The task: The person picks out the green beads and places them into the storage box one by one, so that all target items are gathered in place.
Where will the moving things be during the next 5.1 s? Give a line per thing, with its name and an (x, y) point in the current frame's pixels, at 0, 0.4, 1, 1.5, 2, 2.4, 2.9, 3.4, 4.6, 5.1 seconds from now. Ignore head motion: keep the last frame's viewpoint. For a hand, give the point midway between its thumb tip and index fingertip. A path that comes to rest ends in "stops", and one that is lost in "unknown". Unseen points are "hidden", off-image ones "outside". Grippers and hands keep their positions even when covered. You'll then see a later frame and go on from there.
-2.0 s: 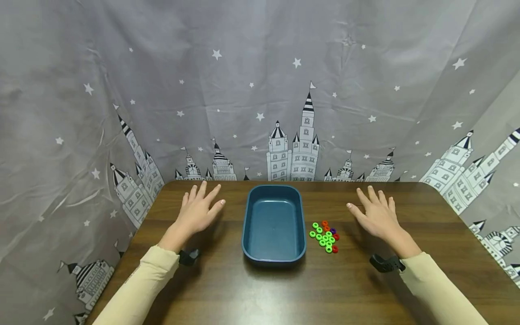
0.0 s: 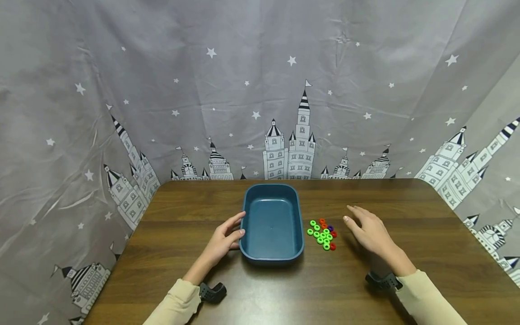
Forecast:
green ring bead: (330, 237) (330, 237) (330, 238) (329, 237) (329, 236) (331, 233) (331, 222) (317, 215) (255, 232) (254, 239)
right hand: (335, 211) (326, 228) (320, 236) (318, 237) (318, 237) (320, 234) (321, 224) (307, 216) (244, 233) (244, 239)

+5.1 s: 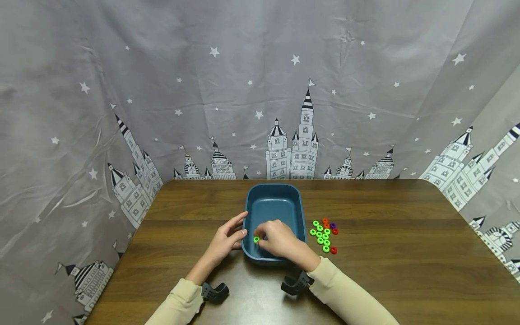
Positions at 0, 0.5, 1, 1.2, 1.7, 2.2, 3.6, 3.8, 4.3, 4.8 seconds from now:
right hand: (246, 239) (249, 243) (250, 246) (250, 246) (250, 245) (252, 235) (318, 228) stops

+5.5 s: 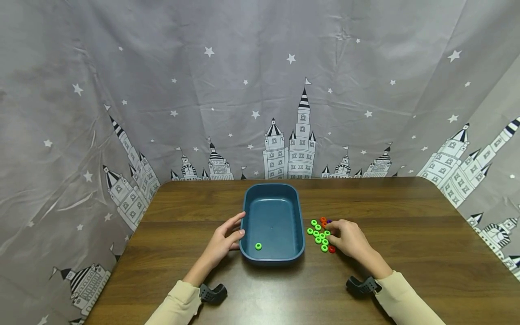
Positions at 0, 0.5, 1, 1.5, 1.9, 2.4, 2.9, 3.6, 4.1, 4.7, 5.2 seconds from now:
green ring bead: (327, 233) (327, 233) (327, 229) (317, 216) (298, 212) (272, 221) (262, 229) (261, 236) (263, 240) stops
right hand: (317, 233) (317, 234) (317, 230) (307, 217) (288, 213) (262, 222) (250, 229) (251, 236) (252, 242) stops

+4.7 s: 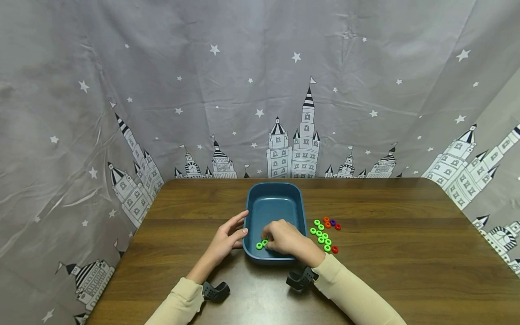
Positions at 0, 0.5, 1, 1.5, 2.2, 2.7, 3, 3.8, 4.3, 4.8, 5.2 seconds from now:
right hand: (255, 244) (254, 243) (255, 241) (266, 224) (304, 217) (312, 226) stops

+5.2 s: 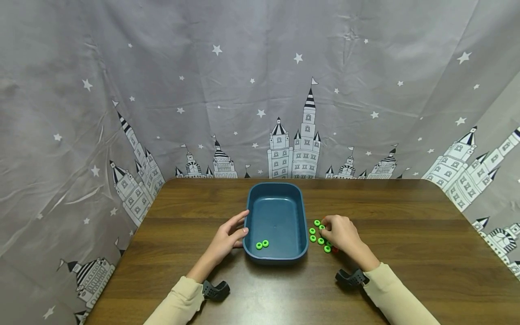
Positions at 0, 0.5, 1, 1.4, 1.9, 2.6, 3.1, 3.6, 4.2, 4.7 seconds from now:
green ring bead: (322, 227) (320, 218) (301, 213) (282, 216) (269, 228) (269, 237) stops
right hand: (313, 228) (311, 219) (291, 213) (271, 217) (258, 230) (259, 239) (259, 240) (259, 240) (259, 238) (280, 210)

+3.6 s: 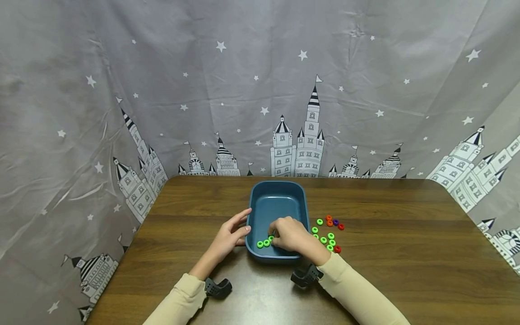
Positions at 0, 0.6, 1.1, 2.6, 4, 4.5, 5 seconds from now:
green ring bead: (319, 221) (319, 221) hidden (319, 221) (319, 220) (318, 213) (315, 207)
right hand: (261, 238) (262, 236) (282, 209) (309, 221) (309, 222) (308, 214) (304, 208)

